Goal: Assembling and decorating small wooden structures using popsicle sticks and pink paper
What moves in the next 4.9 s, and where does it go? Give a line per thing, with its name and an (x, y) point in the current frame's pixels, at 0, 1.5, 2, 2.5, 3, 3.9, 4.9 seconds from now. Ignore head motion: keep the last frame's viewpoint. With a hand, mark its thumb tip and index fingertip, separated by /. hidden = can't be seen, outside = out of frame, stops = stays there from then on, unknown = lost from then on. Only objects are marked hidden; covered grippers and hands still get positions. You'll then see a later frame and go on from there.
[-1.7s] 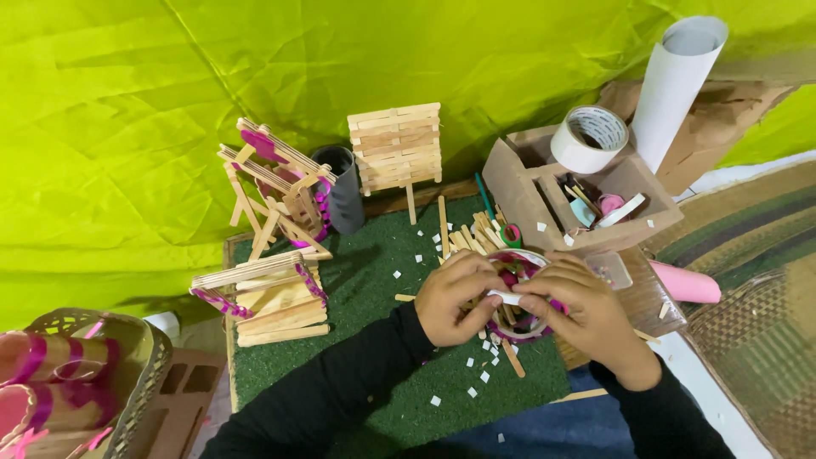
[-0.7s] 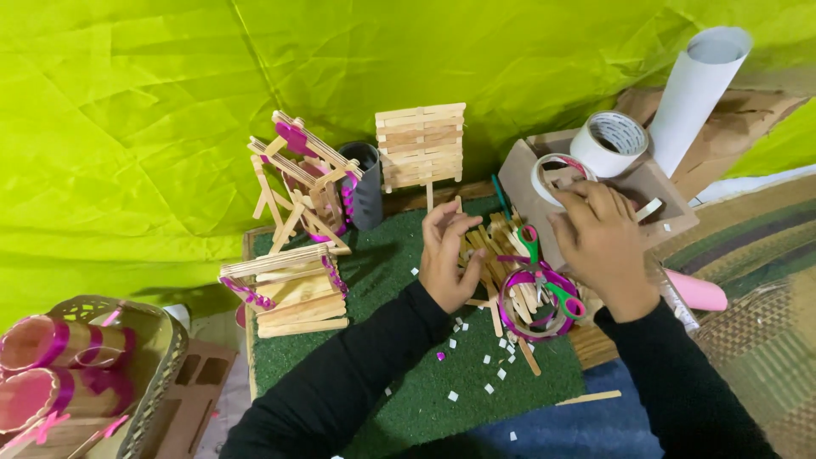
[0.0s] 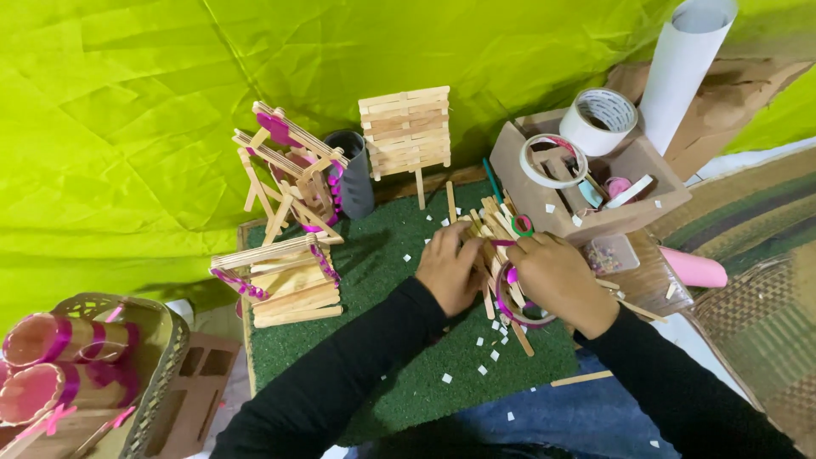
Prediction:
green and pink scissors: (525, 235) hidden (551, 273) stops
bundle of popsicle sticks: hidden (490, 237) (476, 230) (388, 256) (390, 260) (404, 258) (406, 264)
single popsicle stick: (466, 283) (466, 283) (466, 283) (422, 291) (430, 258) (444, 202) (444, 202)
left hand: (481, 278)/(483, 243) (485, 259)/(473, 220) (484, 271)/(480, 237) (394, 277)/(405, 263) (392, 277)/(404, 269) (397, 270)/(414, 278) (407, 270)/(421, 275)
right hand: (520, 267)/(515, 261) (512, 219)/(513, 174) (467, 237)/(471, 191) (426, 282)/(421, 267) (449, 260)/(441, 258) (408, 250)/(402, 222) (398, 268)/(395, 215)

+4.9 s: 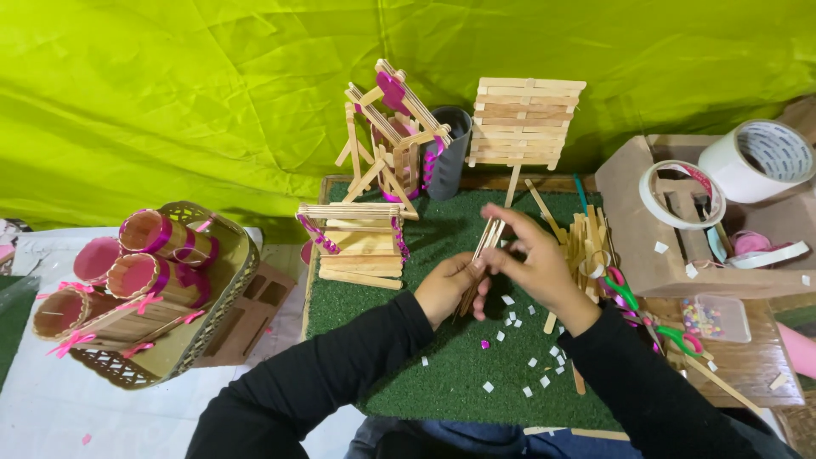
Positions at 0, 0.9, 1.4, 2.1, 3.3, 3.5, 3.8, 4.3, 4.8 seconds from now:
bundle of popsicle sticks: (482, 255) (487, 256) (478, 265) (498, 265) (500, 249) (514, 265) (523, 272) (570, 258) (573, 266)
curled pink paper sheet: (801, 349) (801, 349) (801, 349) (801, 349) (801, 349) (801, 349) (801, 349) (801, 349) (771, 356)
left hand: (479, 260)/(492, 269) (490, 268)/(500, 276) (484, 264)/(496, 270) (484, 259)/(490, 289) (484, 280)/(489, 259) (489, 293)/(500, 256) (484, 293)/(504, 257) (505, 273)/(551, 245) (544, 301)/(553, 250)
right hand: (477, 259)/(488, 203) (463, 321)/(486, 213) (460, 324)/(472, 224) (493, 258)/(490, 254) (510, 236)/(511, 214) (540, 224)/(540, 205) (601, 243)/(604, 222) outside (697, 331)/(726, 304)

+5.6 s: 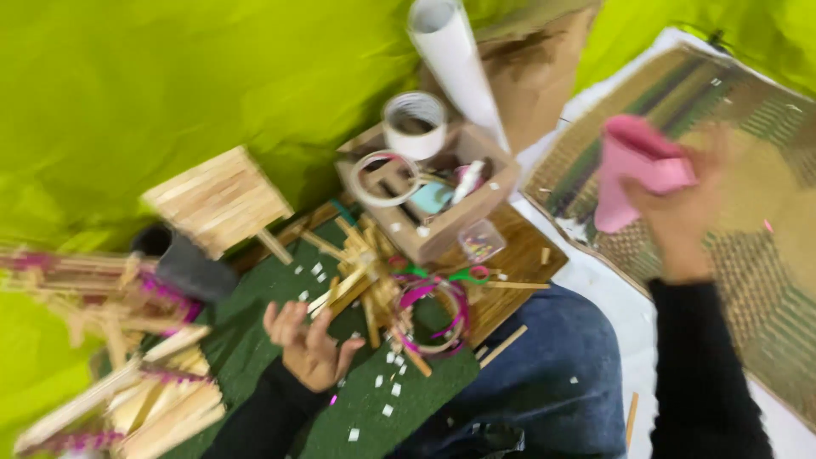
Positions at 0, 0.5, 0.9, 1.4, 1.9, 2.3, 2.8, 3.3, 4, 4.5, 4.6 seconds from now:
curled pink paper sheet: (635, 172) (306, 381) (324, 380) (323, 402) (352, 363) (359, 368) stops
popsicle stick stand with curled ribbons: (134, 395) (134, 395) (134, 395) (134, 395) (134, 395) (175, 407) (176, 403) (169, 411) (149, 419) (149, 424) (149, 425)
left hand: (362, 341)/(328, 309) (359, 456)/(254, 349) (286, 399)/(292, 329) (314, 407)/(290, 359) outside (141, 458)/(130, 445) (145, 451)/(139, 443) outside/(130, 455) outside outside outside
right hand: (627, 183)/(693, 141) (290, 433)/(279, 255) (323, 382)/(309, 282) (367, 367)/(346, 298) (384, 351)/(368, 286) (386, 352)/(365, 287) (387, 356)/(361, 291) (389, 358)/(359, 291) (390, 358)/(360, 290) (391, 355)/(367, 298) (392, 355)/(366, 298)

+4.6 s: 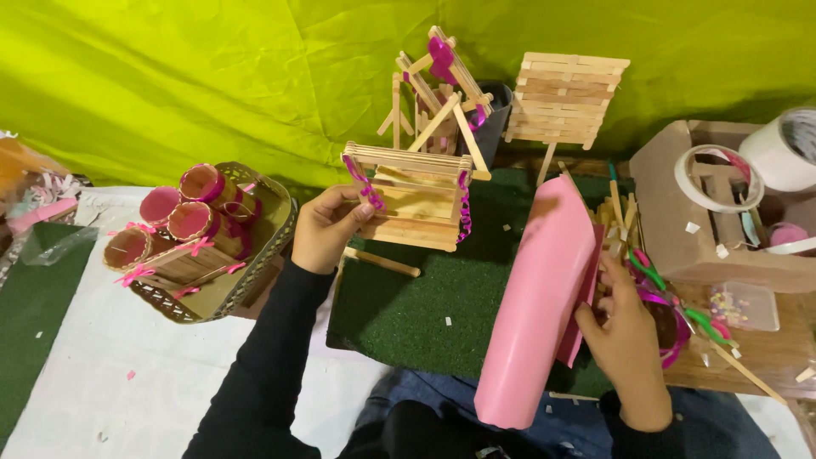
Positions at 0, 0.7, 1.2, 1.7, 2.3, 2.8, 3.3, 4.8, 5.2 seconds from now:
curled pink paper sheet: (539, 301) (547, 302) (546, 304) (548, 302) (538, 308) (535, 309) (533, 316) (511, 329) (520, 329)
popsicle stick stand with curled ribbons: (408, 196) (414, 216) (385, 225) (416, 216) (733, 111) outside outside outside outside
popsicle stick triangle: (449, 134) (449, 134) (449, 134) (449, 134) (449, 134) (449, 134) (449, 134) (449, 134) (410, 201)
left hand: (368, 209)/(371, 198) (372, 228)/(373, 213) (344, 236)/(346, 224) (371, 223)/(373, 213) (646, 121)/(638, 107) (774, 123)/(760, 109) (784, 124)/(769, 112) (447, 250)/(459, 233) (404, 221)/(404, 211)
right hand: (582, 313)/(606, 255) (589, 318)/(615, 259) (588, 318)/(614, 259) (589, 320)/(615, 258) (579, 311)/(603, 251) (573, 309)/(594, 258) (574, 312)/(596, 260) (574, 342)/(586, 278) (577, 344)/(591, 279)

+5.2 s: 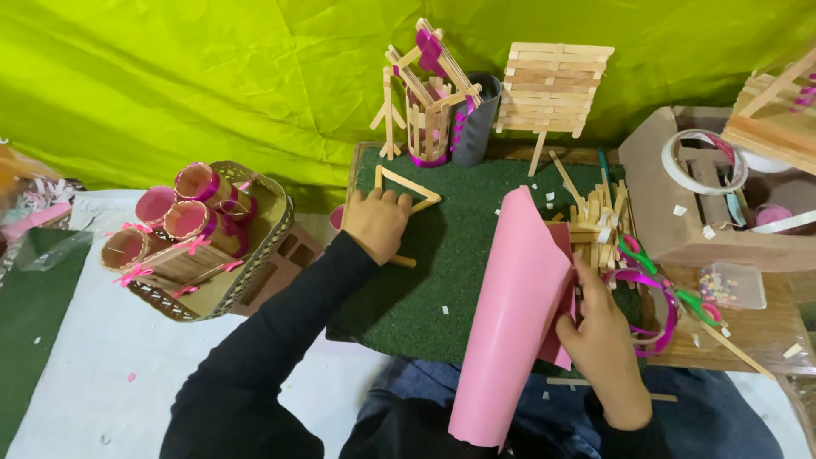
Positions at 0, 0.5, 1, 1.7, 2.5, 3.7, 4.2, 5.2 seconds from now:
curled pink paper sheet: (513, 312) (520, 316) (523, 317) (515, 316) (511, 332) (498, 294) (475, 293) (482, 280)
popsicle stick triangle: (402, 194) (411, 169) (413, 157) (401, 150) stops
narrow stack of popsicle sticks: (396, 260) (396, 260) (396, 260) (389, 265) (551, 201) (610, 232) stops
left hand: (396, 215)/(396, 205) (419, 138)/(413, 128) (414, 133)/(413, 120) (380, 264)/(384, 252) (523, 212)/(545, 193) (464, 298)/(494, 265) (441, 289)/(447, 280) (504, 339)/(526, 322)
right hand: (567, 324)/(578, 261) (575, 325)/(589, 263) (576, 325)/(591, 264) (569, 325)/(586, 262) (560, 321)/(574, 267) (565, 303)/(582, 248) (566, 301)/(575, 259) (650, 304)/(671, 279)

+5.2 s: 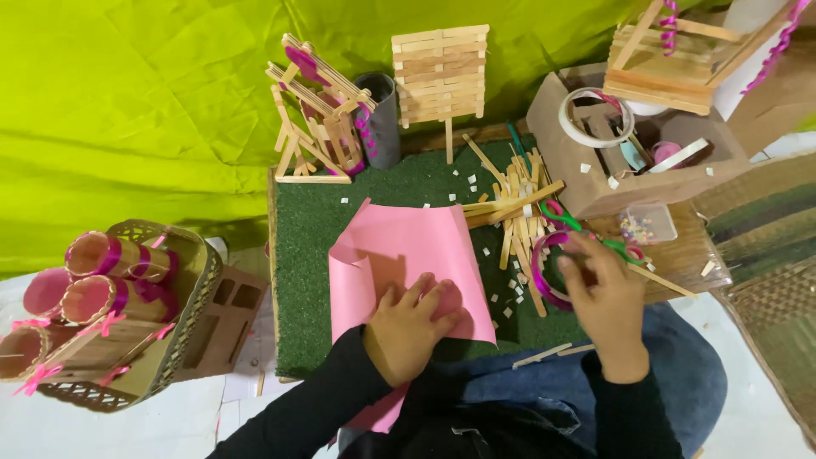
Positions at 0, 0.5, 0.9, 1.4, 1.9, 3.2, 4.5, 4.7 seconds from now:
curled pink paper sheet: (408, 280) (400, 279) (397, 286) (408, 291) (411, 284) (395, 262) (397, 270) (397, 270)
left hand: (441, 334)/(459, 311) (437, 335)/(446, 314) (364, 336)/(345, 290) (337, 263)/(350, 228) (364, 238)/(361, 225) (425, 303)/(395, 236) (435, 325)/(397, 237) (434, 325)/(398, 238)
right hand: (564, 265)/(575, 237) (474, 310)/(501, 238) (499, 292)/(524, 234) (503, 358)/(504, 320) (467, 385)/(463, 357) (672, 219)/(681, 198) (599, 161)/(600, 146) (538, 115)/(545, 93)

